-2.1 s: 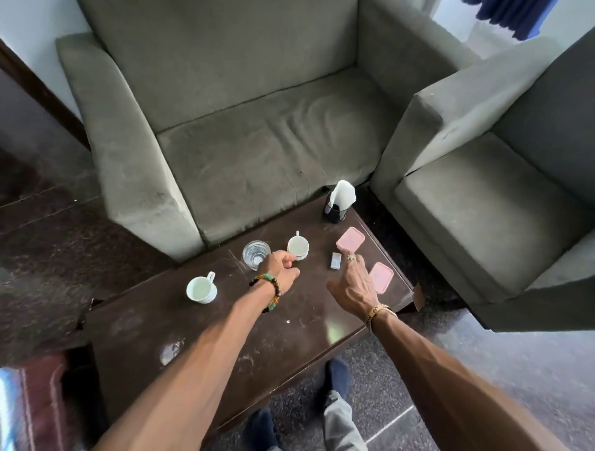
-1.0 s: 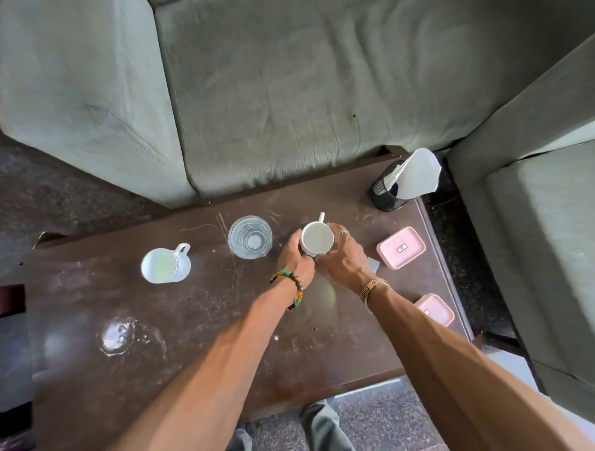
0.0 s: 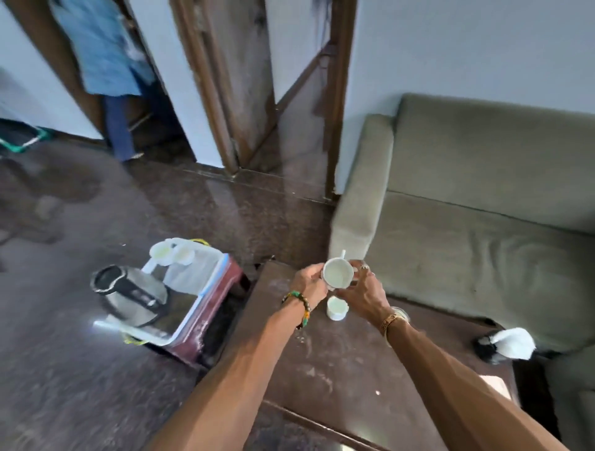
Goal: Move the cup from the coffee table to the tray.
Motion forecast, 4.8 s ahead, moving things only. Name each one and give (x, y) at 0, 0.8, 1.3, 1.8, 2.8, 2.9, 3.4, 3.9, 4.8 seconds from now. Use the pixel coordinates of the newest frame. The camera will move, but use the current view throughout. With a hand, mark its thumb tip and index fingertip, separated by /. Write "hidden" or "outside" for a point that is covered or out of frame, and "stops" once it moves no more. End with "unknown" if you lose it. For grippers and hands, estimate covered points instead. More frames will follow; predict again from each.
white cup: (337, 273) (151, 275) (149, 245) (142, 250) (148, 266) stops
left hand: (325, 290)/(333, 269) (134, 277)/(138, 272) (131, 256)/(132, 243) (124, 256)/(129, 251) (128, 264)/(135, 267) (125, 261)/(131, 265) (147, 234)/(142, 233) (237, 298)/(246, 297) (355, 359)/(360, 353)
right hand: (332, 292)/(344, 270) (143, 289)/(155, 266) (145, 256)/(150, 238) (143, 254)/(145, 243) (150, 271)/(152, 258) (153, 267)/(153, 257) (183, 264)/(190, 252) (267, 332)/(277, 312) (386, 404)/(394, 387)

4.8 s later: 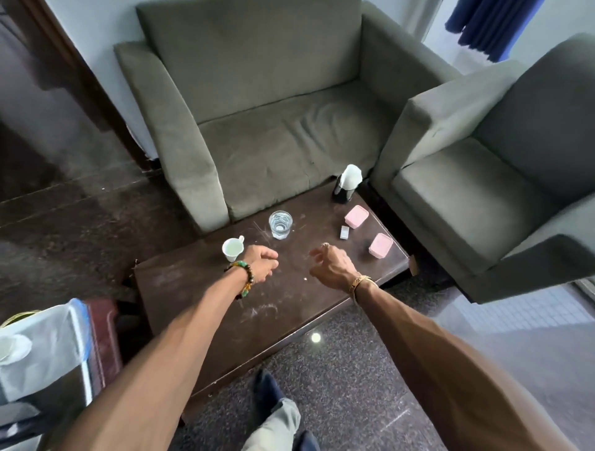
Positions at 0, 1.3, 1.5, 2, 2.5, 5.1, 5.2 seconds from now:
white cup: (233, 248) (233, 248) (233, 248) (218, 254) (81, 309) (11, 386) (11, 386)
left hand: (275, 264)/(275, 258) (221, 249)/(215, 249) (225, 245)/(223, 244) (207, 254)/(208, 256) (60, 319)/(61, 313) outside outside
right hand: (315, 271)/(311, 257) (243, 258)/(246, 243) (237, 258)/(238, 246) (223, 264)/(219, 250) (101, 319)/(82, 301) (1, 393)/(13, 367) (1, 386)/(13, 354)

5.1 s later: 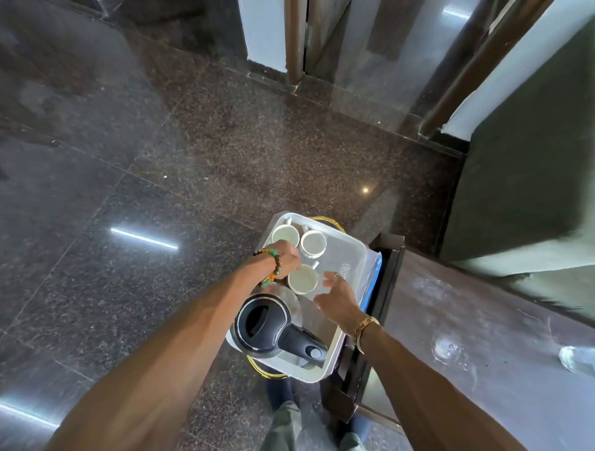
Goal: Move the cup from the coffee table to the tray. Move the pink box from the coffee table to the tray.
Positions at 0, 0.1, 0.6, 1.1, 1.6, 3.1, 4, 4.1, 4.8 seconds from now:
left hand: (298, 261)/(301, 260) (299, 256)/(305, 255) (461, 254)/(467, 245) outside outside outside outside outside outside
right hand: (315, 298)/(323, 275) (328, 300)/(337, 271) (491, 319)/(529, 292) outside outside outside outside outside outside

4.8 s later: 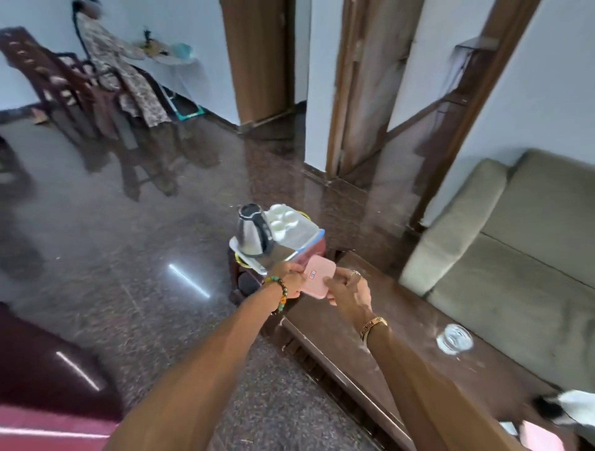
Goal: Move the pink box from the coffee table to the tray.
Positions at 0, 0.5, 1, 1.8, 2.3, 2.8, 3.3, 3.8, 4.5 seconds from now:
pink lidded box: (317, 276) (278, 250) (296, 211) (302, 225) (303, 230) stops
left hand: (304, 278)/(308, 276) (266, 252)/(269, 249) (287, 212)/(290, 212) (295, 221)/(296, 224) (298, 227)/(296, 229) (314, 200)/(315, 201) (378, 186)/(373, 197) (483, 306)/(472, 306) outside
right hand: (325, 282)/(326, 275) (283, 254)/(287, 247) (302, 218)/(306, 212) (304, 230)/(311, 228) (302, 236)/(308, 236) (312, 208)/(321, 206) (359, 217)/(394, 213) (440, 351)/(512, 371) outside

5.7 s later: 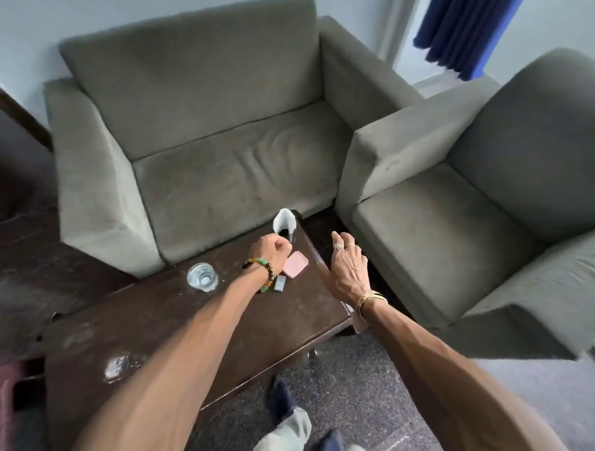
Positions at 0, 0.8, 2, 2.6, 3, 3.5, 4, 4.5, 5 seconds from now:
pink lidded box: (295, 264) (295, 264) (203, 258) outside outside outside outside outside outside
left hand: (287, 247)/(288, 250) (279, 274)/(279, 274) (196, 275)/(190, 272) outside outside outside outside outside outside
right hand: (317, 263)/(337, 233) (302, 267)/(305, 255) (202, 230)/(206, 245) outside outside outside outside outside outside

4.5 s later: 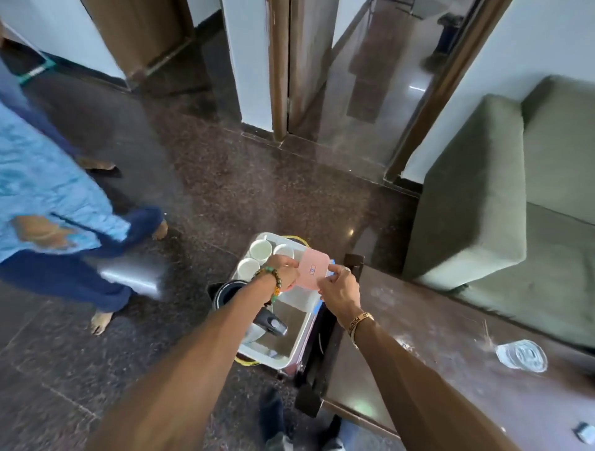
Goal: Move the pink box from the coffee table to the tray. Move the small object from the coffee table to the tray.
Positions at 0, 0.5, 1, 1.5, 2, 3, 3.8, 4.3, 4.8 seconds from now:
left hand: (293, 279)/(300, 270) (299, 275)/(301, 271) (303, 276)/(300, 272) (317, 252)/(320, 245) (492, 302)/(486, 291) outside outside outside (588, 431)/(579, 421)
right hand: (322, 282)/(325, 267) (321, 279)/(324, 268) (316, 278)/(322, 276) (338, 277)/(353, 259) (517, 334)/(562, 324) outside outside outside outside

